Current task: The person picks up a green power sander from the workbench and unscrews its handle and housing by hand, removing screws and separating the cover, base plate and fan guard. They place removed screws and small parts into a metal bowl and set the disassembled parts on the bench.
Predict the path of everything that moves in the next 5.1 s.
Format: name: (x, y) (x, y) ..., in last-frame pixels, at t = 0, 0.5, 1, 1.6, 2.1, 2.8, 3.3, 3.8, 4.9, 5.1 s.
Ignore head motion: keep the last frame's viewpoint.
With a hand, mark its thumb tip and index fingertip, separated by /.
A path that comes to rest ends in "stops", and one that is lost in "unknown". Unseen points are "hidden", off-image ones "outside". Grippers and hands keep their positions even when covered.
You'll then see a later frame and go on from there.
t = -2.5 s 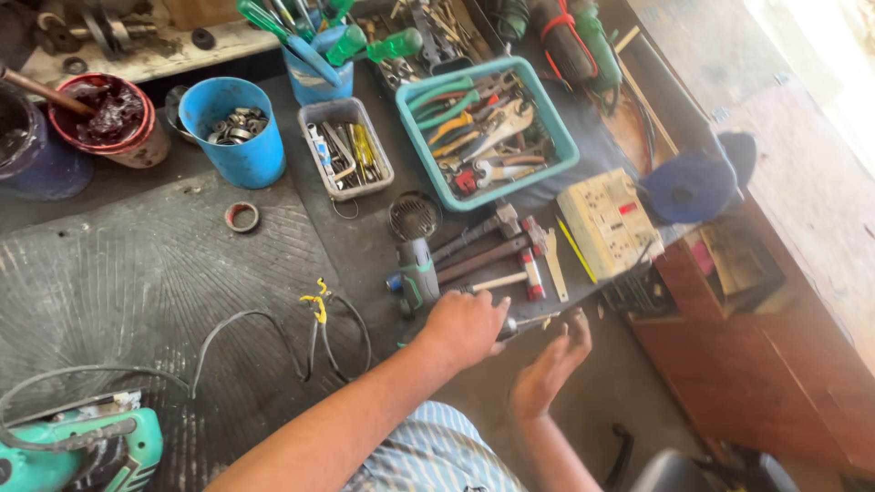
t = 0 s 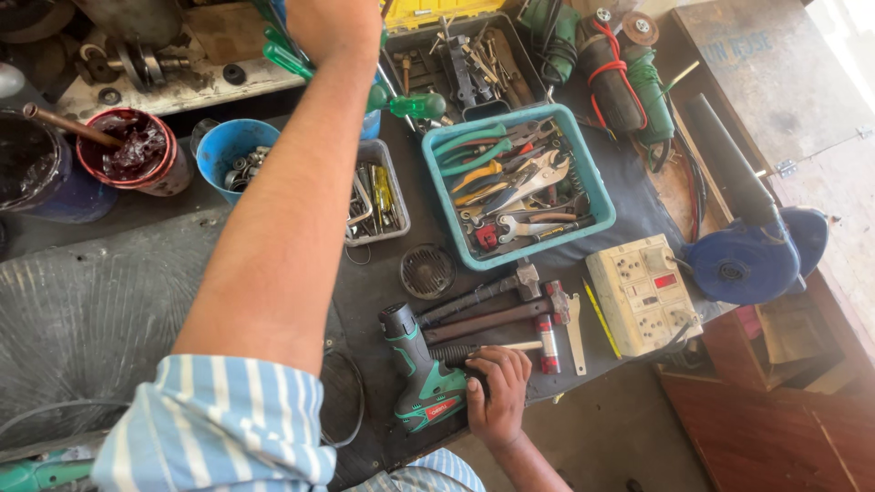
green-handled screwdriver: hidden hidden hidden (165, 330) outside outside outside outside outside outside
orange-handled screwdriver: hidden hidden hidden (192, 288) (172, 271) stops
right hand: (469, 377)/(472, 361) (470, 377)/(472, 360) (472, 375)/(474, 360) (467, 374)/(469, 357) (319, 471)/(302, 432) outside outside outside outside outside

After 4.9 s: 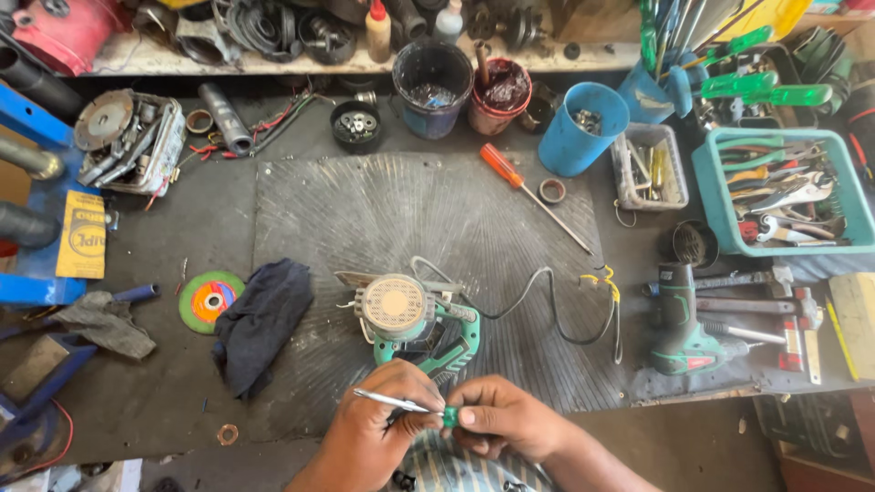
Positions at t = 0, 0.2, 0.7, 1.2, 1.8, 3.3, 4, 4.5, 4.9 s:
green-handled screwdriver: (448, 415) (442, 415) (448, 390) (405, 283) (413, 277) (392, 288) (401, 291) (424, 281) (408, 272)
green corded power sander: (410, 325) (410, 325) (410, 325) (410, 325) (410, 325) (410, 325) (410, 325) (410, 325) (424, 360)
grey vented fan guard: (395, 310) (395, 310) (395, 310) (395, 310) (395, 310) hidden hidden hidden (403, 328)
left hand: (443, 415)/(432, 405) (418, 419)/(418, 401) (376, 384)/(386, 374) (425, 298)/(419, 288) (420, 304)/(415, 295) (438, 314)/(421, 303) (419, 315)/(408, 308) (426, 314)/(416, 310) (421, 327)/(414, 297)
right hand: (464, 414)/(452, 432) (454, 418)/(446, 425) (449, 401)/(455, 375) (436, 261)/(399, 262) (440, 251)/(399, 267) (436, 250)/(417, 284) (429, 305)/(402, 294) (448, 262)/(402, 283) (450, 244)/(401, 277)

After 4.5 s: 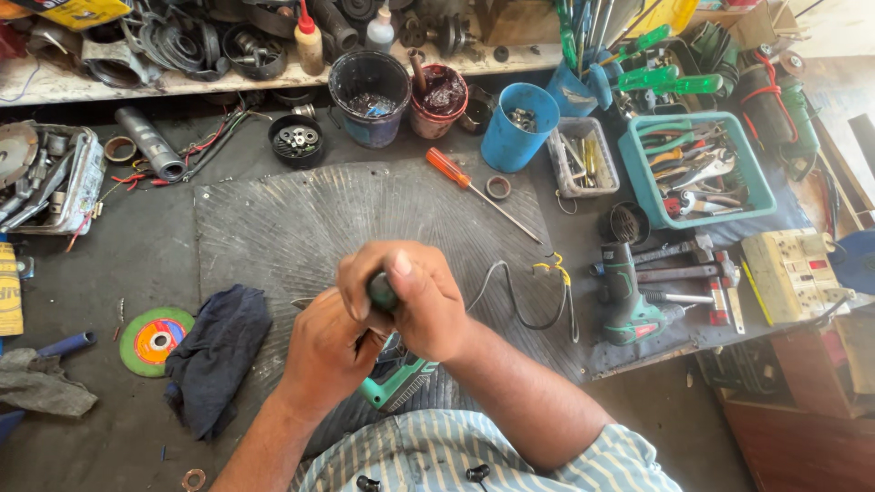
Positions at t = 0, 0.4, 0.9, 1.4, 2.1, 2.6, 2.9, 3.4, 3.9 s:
green-handled screwdriver: (383, 291) (376, 282) (383, 284) (357, 289) (342, 289) (393, 271) (405, 256) (447, 265) (344, 283)
green corded power sander: (394, 376) (388, 367) (398, 371) (385, 369) (380, 371) (391, 359) (385, 353) stops
grey vented fan guard: hidden (366, 338) hidden hidden hidden hidden hidden (340, 334) (340, 334)
left hand: (389, 321)/(379, 318) (385, 334)/(375, 306) (391, 330)/(377, 314) (357, 323)/(352, 310) (366, 309)/(361, 283) (391, 332)/(374, 291) (383, 332)/(385, 301) (289, 293)/(298, 278) (335, 325)/(333, 308)
right hand: (403, 270)/(361, 295) (403, 253)/(360, 289) (410, 243)/(357, 290) (365, 327)/(359, 297) (368, 326)/(367, 289) (384, 312)/(386, 274) (396, 298)/(389, 240) (426, 297)/(418, 243) (376, 242)/(344, 289)

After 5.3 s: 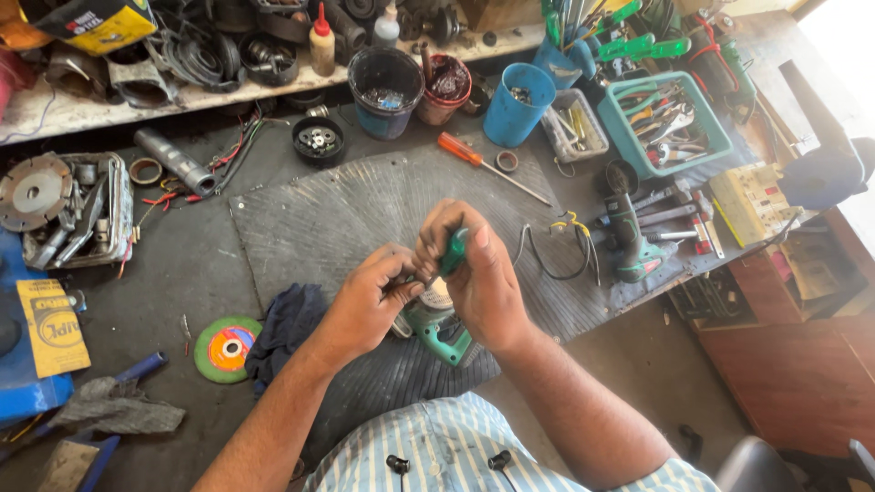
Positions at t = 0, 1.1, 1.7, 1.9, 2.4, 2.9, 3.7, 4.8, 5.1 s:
green-handled screwdriver: (453, 253) (430, 231) (468, 259) (442, 245) (452, 248) (468, 281) hidden (462, 243) (466, 240)
left hand: (422, 289)/(422, 280) (423, 287)/(427, 277) (430, 314)/(425, 267) (444, 323)/(427, 263) stops
right hand: (484, 229)/(442, 253) (456, 195)/(421, 227) (482, 231)/(475, 276) (472, 224)/(447, 243) (471, 217)/(460, 237) (465, 234)/(459, 273) (468, 236)/(474, 267) (487, 240)/(452, 227) (482, 212)/(451, 254)

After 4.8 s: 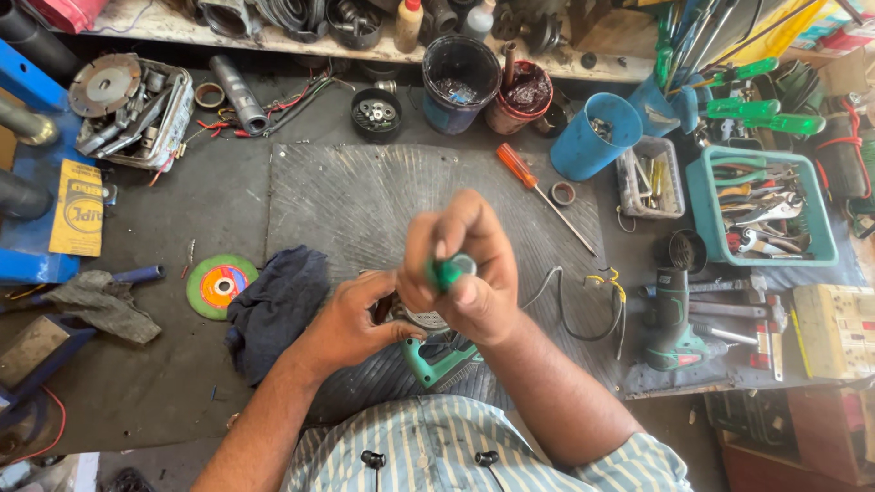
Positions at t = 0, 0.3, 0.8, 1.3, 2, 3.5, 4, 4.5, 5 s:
green-handled screwdriver: (448, 272) (456, 270) (471, 268) (462, 267) (447, 265) (472, 290) (508, 284) (687, 242) (619, 211)
green corded power sander: (435, 344) (433, 348) (435, 347) (435, 347) (435, 347) (439, 331) (447, 334) (441, 326) (441, 326)
round beige mesh cap: hidden hidden hidden hidden hidden (410, 305) (400, 302) (360, 256) (352, 254)
small black bowl: (685, 251) (685, 251) (685, 251) (685, 251) (685, 251) (685, 251) (685, 251) (578, 243) (460, 234)
left hand: (423, 340)/(411, 292) (424, 342)/(413, 299) (417, 308)/(419, 294) (427, 302)/(416, 291) (420, 305)/(415, 293) (385, 263)/(381, 274) (402, 297)/(399, 290) (353, 255)/(351, 259) (340, 246)/(338, 249)
right hand: (476, 279)/(445, 251) (484, 245)/(438, 279) (484, 249)/(457, 280) (448, 255)/(437, 282) (526, 218)/(435, 274) (438, 332)/(448, 266) (489, 289)/(497, 266) (651, 239)/(687, 258) (605, 227)/(621, 214)

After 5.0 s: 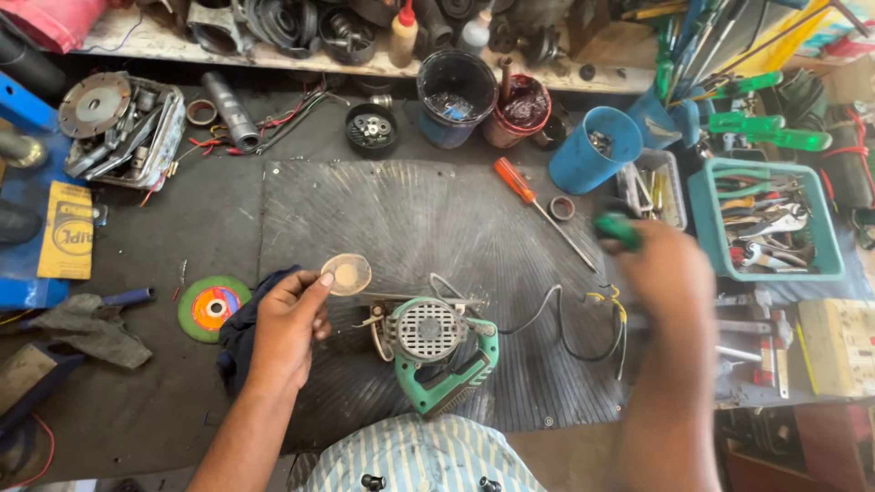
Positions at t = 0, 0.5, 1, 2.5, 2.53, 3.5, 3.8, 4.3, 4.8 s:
green-handled screwdriver: (617, 230) (358, 250) (473, 237) (490, 374) (488, 373) (477, 352) stops
green corded power sander: (437, 350) (437, 350) (437, 350) (446, 381) (444, 381) (440, 379) (443, 380) (432, 363) (430, 359)
round beige mesh cap: (346, 275) (310, 248) (330, 260) stops
grey vented fan guard: (428, 329) (428, 329) (428, 329) (438, 345) (436, 343) (437, 343) (437, 349) (405, 233) (294, 204)
small black bowl: (447, 255) (321, 246) (326, 247) stops
left hand: (332, 270)/(330, 273) (314, 244)/(308, 228) (321, 232)/(336, 210) (447, 382)/(449, 312) (446, 380)/(449, 311) (444, 382)/(457, 320) (449, 386)/(460, 327) (401, 325)/(430, 200) (339, 217)/(298, 137)
right hand: (603, 247)/(619, 233) (356, 251)/(335, 243) (450, 248)/(450, 230) (454, 379)/(484, 329) (451, 378)/(482, 327) (423, 367)/(453, 301) (428, 371)/(452, 306) (426, 384)/(446, 308) (422, 384)/(441, 311)

